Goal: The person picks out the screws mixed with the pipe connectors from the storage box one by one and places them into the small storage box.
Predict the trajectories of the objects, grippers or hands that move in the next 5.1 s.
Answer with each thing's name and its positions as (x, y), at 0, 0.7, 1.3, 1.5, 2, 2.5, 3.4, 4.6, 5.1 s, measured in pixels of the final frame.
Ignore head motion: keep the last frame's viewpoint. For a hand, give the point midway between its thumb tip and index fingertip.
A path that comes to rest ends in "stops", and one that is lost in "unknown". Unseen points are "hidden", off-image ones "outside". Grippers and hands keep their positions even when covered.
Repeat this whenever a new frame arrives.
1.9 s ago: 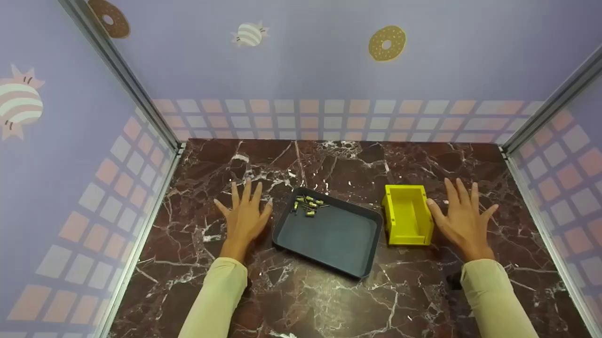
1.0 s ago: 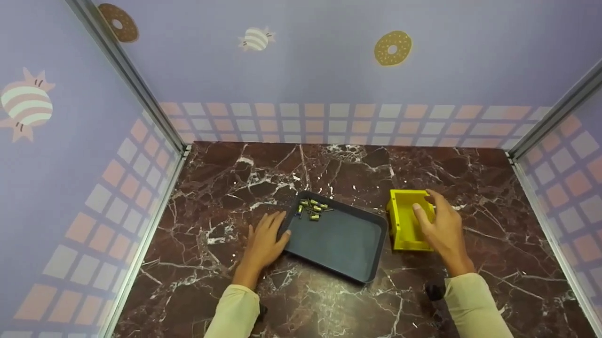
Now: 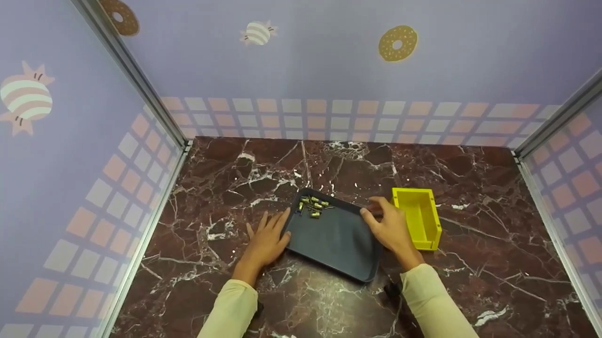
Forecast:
right hand: (360, 201) (337, 199) (323, 202) (320, 204) (315, 206) stops

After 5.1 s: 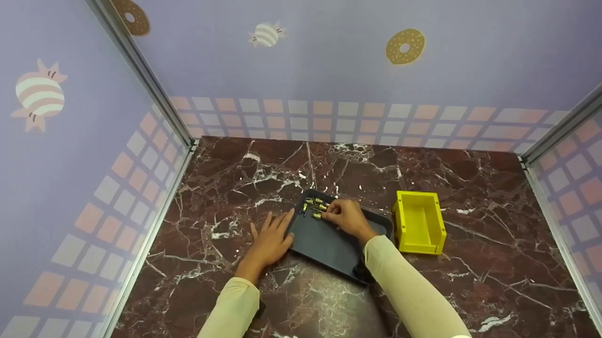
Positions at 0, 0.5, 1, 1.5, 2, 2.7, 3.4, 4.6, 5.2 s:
small dark screw: hidden (325, 210) (337, 198) (362, 191) (398, 185) (424, 192) (427, 198) (408, 221) (408, 221)
right hand: (321, 212) (327, 208) (339, 199) (362, 192) (397, 186) (422, 193) (424, 198) stops

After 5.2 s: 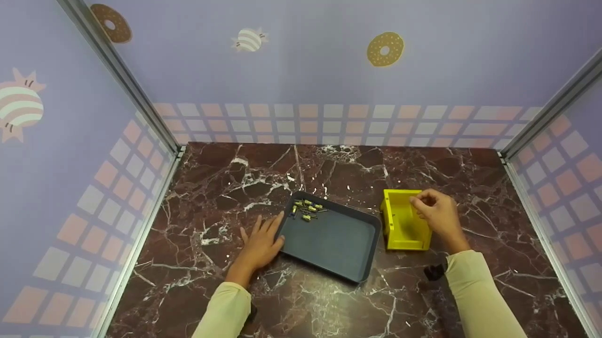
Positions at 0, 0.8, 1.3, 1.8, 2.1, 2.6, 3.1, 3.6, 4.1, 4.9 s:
right hand: (409, 196) (383, 192) (361, 192) (342, 192) (329, 197) (315, 204) (310, 208) (309, 211) stops

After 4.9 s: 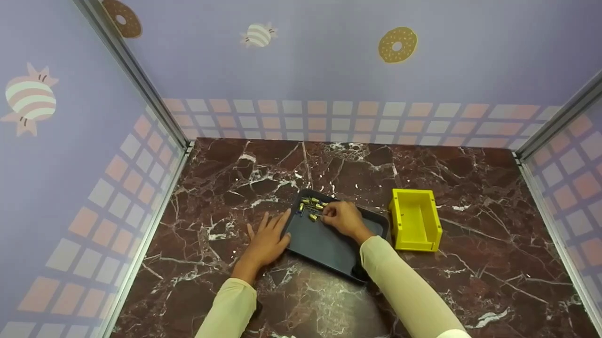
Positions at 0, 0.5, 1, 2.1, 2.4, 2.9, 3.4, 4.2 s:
small dark screw: hidden (320, 215) (323, 211) (355, 194) (371, 187) (398, 183) (414, 188) (417, 190)
right hand: (318, 213) (319, 213) (322, 210) (353, 194) (371, 188) (397, 183) (413, 188) (414, 191)

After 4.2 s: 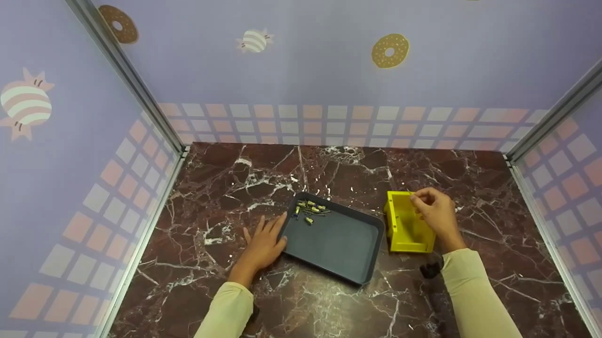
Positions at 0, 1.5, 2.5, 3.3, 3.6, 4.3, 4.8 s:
small dark screw: (411, 192) (401, 216) stops
right hand: (408, 193) (409, 194) (393, 189) (361, 188) (350, 189) (326, 197) (321, 204)

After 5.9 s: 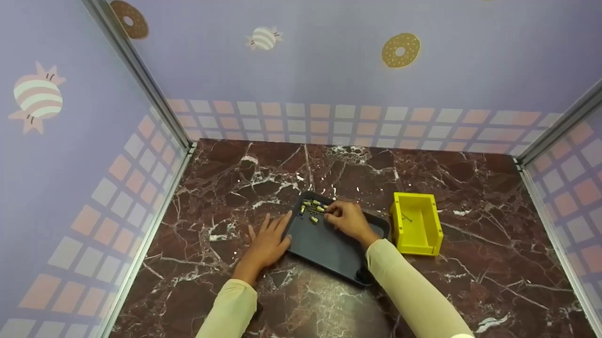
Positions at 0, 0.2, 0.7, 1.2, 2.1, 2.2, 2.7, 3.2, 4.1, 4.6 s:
small dark screw: hidden hidden hidden (326, 220) (327, 220) (329, 220) (339, 213) (358, 204) (404, 200) (409, 201)
right hand: (322, 211) (322, 212) (323, 215) (324, 216) (327, 216) (329, 216) (339, 209) (358, 201) (402, 198) (410, 200)

